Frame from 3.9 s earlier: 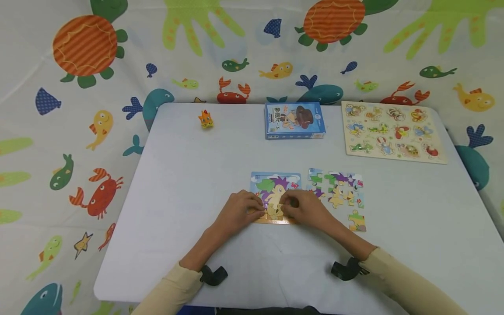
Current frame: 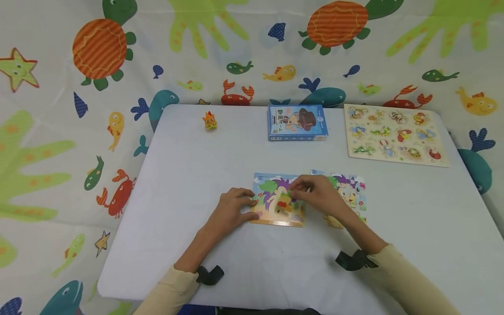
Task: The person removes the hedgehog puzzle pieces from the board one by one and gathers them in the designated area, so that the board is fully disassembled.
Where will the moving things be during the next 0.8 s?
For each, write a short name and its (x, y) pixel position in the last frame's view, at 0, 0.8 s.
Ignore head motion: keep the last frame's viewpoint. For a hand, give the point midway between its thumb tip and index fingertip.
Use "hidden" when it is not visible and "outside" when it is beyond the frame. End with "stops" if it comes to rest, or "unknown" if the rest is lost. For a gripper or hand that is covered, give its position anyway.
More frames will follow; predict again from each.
corner puzzle piece with red apples: (285, 206) (314, 213)
right hand: (286, 195) (313, 205)

